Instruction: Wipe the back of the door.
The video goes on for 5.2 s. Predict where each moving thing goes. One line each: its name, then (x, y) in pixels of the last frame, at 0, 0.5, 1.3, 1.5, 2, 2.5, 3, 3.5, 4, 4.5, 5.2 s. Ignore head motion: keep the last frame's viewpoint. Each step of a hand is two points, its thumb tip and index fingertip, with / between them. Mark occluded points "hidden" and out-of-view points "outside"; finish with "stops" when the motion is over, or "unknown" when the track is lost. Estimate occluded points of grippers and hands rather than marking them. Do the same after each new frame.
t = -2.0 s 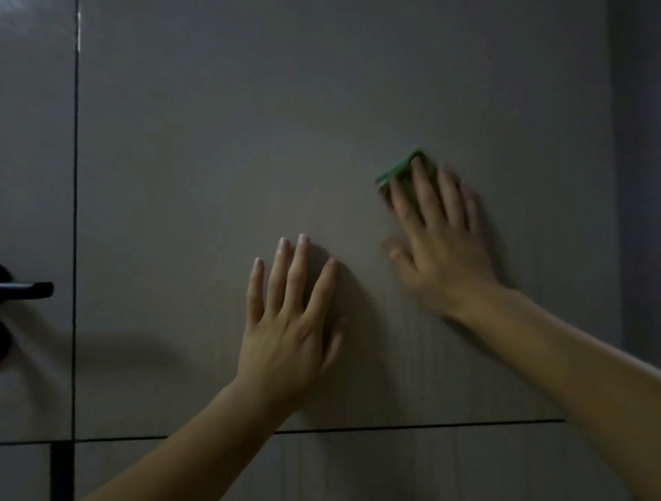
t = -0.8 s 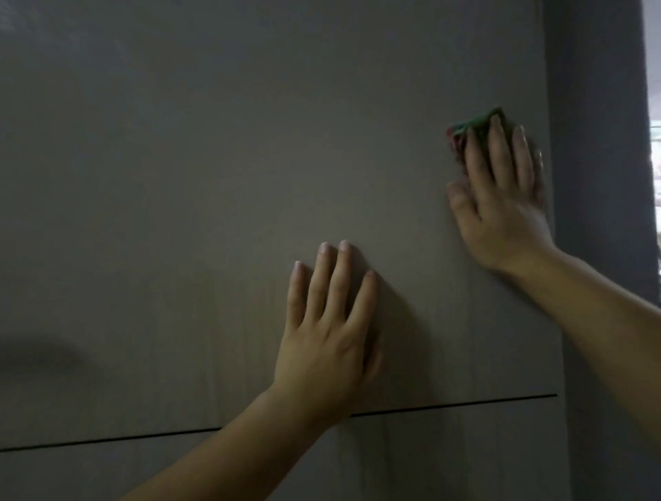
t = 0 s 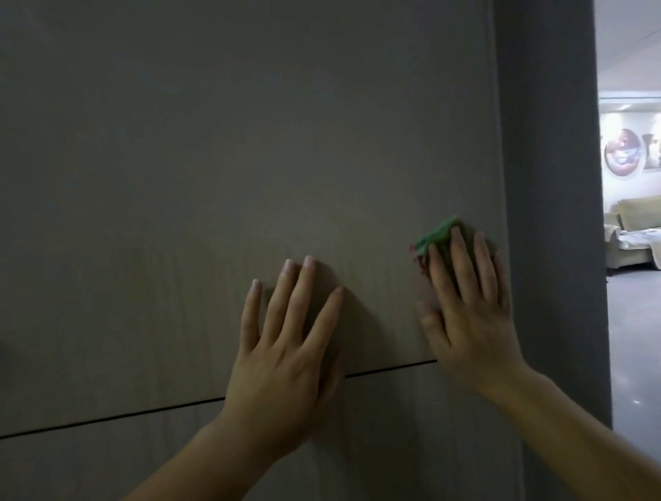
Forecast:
green and orange cleaning cloth: (448, 254) (445, 299) (347, 318) (357, 258) (471, 297) (355, 277) (261, 230) (228, 260) (157, 268) (107, 265) (102, 373)
left hand: (335, 349)/(329, 291) (318, 365)/(311, 298) (268, 366)/(272, 304) (269, 366)/(271, 304) (277, 378)/(274, 313) (217, 379)/(219, 314) (166, 380)/(159, 310) (157, 385)/(153, 311) (82, 396)/(72, 322) (61, 405)/(41, 332) (10, 440)/outside
right hand: (421, 296)/(436, 243) (416, 340)/(432, 287) (325, 368)/(332, 306) (340, 309)/(346, 252) (427, 321)/(468, 287) (310, 315)/(347, 264) (240, 295)/(249, 227) (222, 327)/(209, 257) (156, 330)/(137, 262) (108, 330)/(86, 261) (99, 432)/(57, 381)

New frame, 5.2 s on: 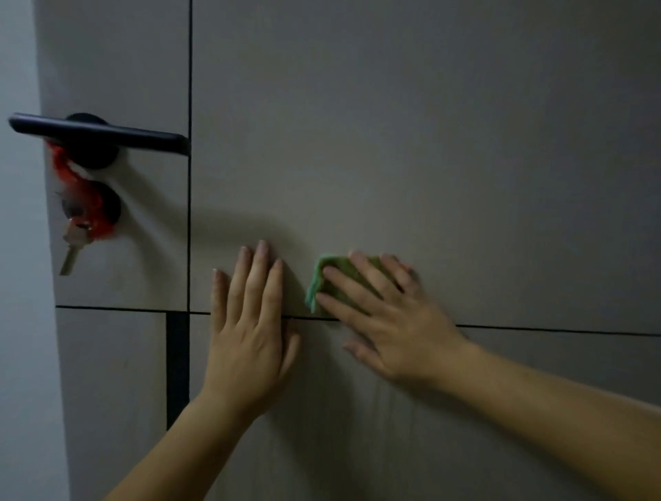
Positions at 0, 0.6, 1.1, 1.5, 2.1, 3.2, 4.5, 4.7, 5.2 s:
green and orange cleaning cloth: (353, 284) (527, 272) (308, 242) (272, 197) (222, 292) (253, 353) (150, 370) (180, 391) (171, 418)
left hand: (292, 320)/(273, 258) (356, 339)/(347, 276) (253, 325)/(231, 267) (234, 333)/(214, 274) (169, 375)/(138, 321) (184, 441)/(152, 390) (202, 482)/(147, 454) (206, 478)/(143, 456) (206, 491)/(142, 475)
right hand: (344, 331)/(322, 283) (469, 288)/(511, 257) (291, 299)/(281, 240) (255, 251)/(250, 190) (227, 339)/(194, 291) (260, 390)/(222, 357) (158, 424)/(115, 384) (198, 439)/(160, 403) (184, 479)/(146, 431)

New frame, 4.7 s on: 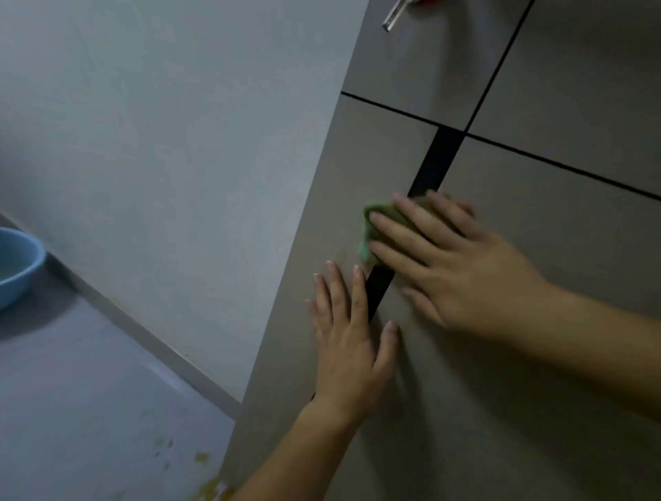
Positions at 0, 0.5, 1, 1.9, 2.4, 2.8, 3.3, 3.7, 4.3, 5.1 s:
green and orange cleaning cloth: (405, 225) (387, 247) (376, 276) (503, 346) (626, 311) (609, 400) outside outside outside outside
left hand: (391, 321)/(353, 267) (381, 335)/(335, 289) (375, 351)/(327, 302) (432, 358)/(406, 295) (459, 397)/(449, 323) (522, 422)/(495, 333) (533, 429)/(504, 338) outside outside outside
right hand: (405, 278)/(382, 229) (380, 306)/(360, 248) (372, 329)/(355, 275) (486, 391)/(474, 335) (593, 356)/(609, 292) (586, 436)/(579, 379) outside outside outside outside

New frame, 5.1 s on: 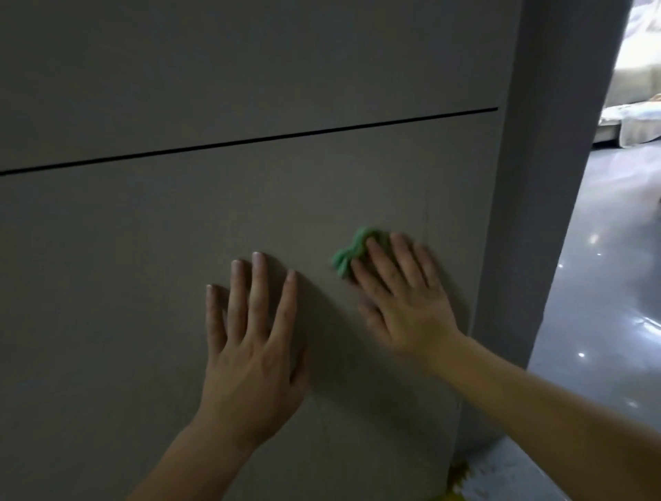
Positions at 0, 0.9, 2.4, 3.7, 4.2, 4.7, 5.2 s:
green and orange cleaning cloth: (370, 257) (426, 330) (262, 347) (185, 428) (82, 429) (5, 463) outside
left hand: (301, 345)/(282, 272) (271, 390)/(258, 326) (225, 442)/(202, 388) (97, 466)/(49, 425) (45, 479)/outside outside outside
right hand: (358, 295)/(355, 246) (387, 357)/(418, 324) (264, 378)/(243, 341) (198, 448)/(157, 428) (104, 449)/(52, 427) (66, 464)/(2, 442) (88, 426)/(27, 397)

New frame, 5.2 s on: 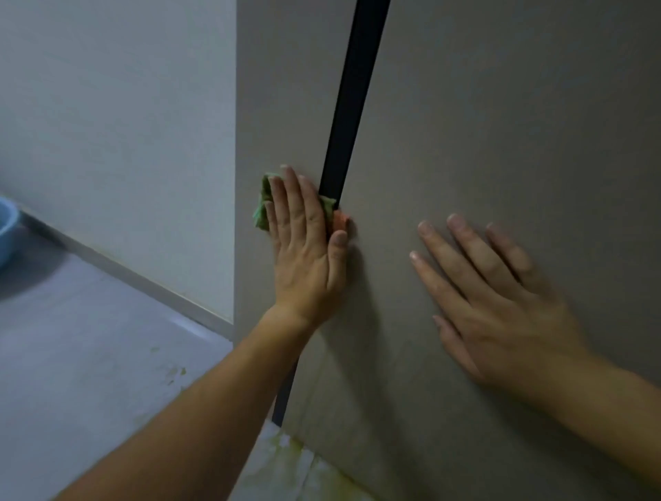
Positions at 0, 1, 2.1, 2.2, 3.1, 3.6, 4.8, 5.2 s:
green and orange cleaning cloth: (295, 209) (275, 244) (288, 362) (287, 361) (263, 393) (270, 399) (370, 361) (394, 336)
left hand: (334, 221)/(291, 178) (303, 254)/(257, 224) (310, 360)/(271, 347) (308, 360)/(270, 347) (263, 382)/(247, 390) (265, 388)/(259, 401) (408, 394)/(383, 350) (427, 375)/(432, 331)
right hand: (441, 302)/(428, 239) (364, 306)/(355, 250) (308, 347)/(292, 302) (297, 353)/(280, 310) (281, 375)/(264, 336) (286, 370)/(273, 335) (459, 401)/(434, 351) (479, 409)/(460, 360)

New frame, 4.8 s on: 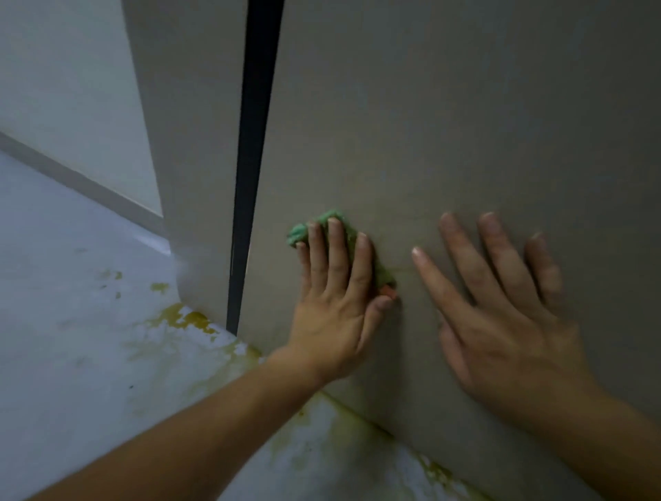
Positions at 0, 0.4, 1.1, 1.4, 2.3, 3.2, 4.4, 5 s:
green and orange cleaning cloth: (339, 252) (375, 217) (369, 219) (390, 324) (306, 343) (315, 355) (500, 294) (536, 350)
left hand: (384, 295)/(359, 237) (412, 271)/(430, 208) (400, 265)/(390, 188) (421, 360)/(412, 307) (292, 334)/(275, 341) (300, 337)/(301, 342) (522, 351)/(548, 281) (487, 384)/(587, 354)
right hand: (449, 302)/(428, 238) (472, 312)/(463, 248) (500, 343)/(501, 283) (470, 331)/(467, 273) (372, 333)/(340, 280) (380, 337)/(354, 285) (585, 418)/(586, 359) (546, 472)/(569, 409)

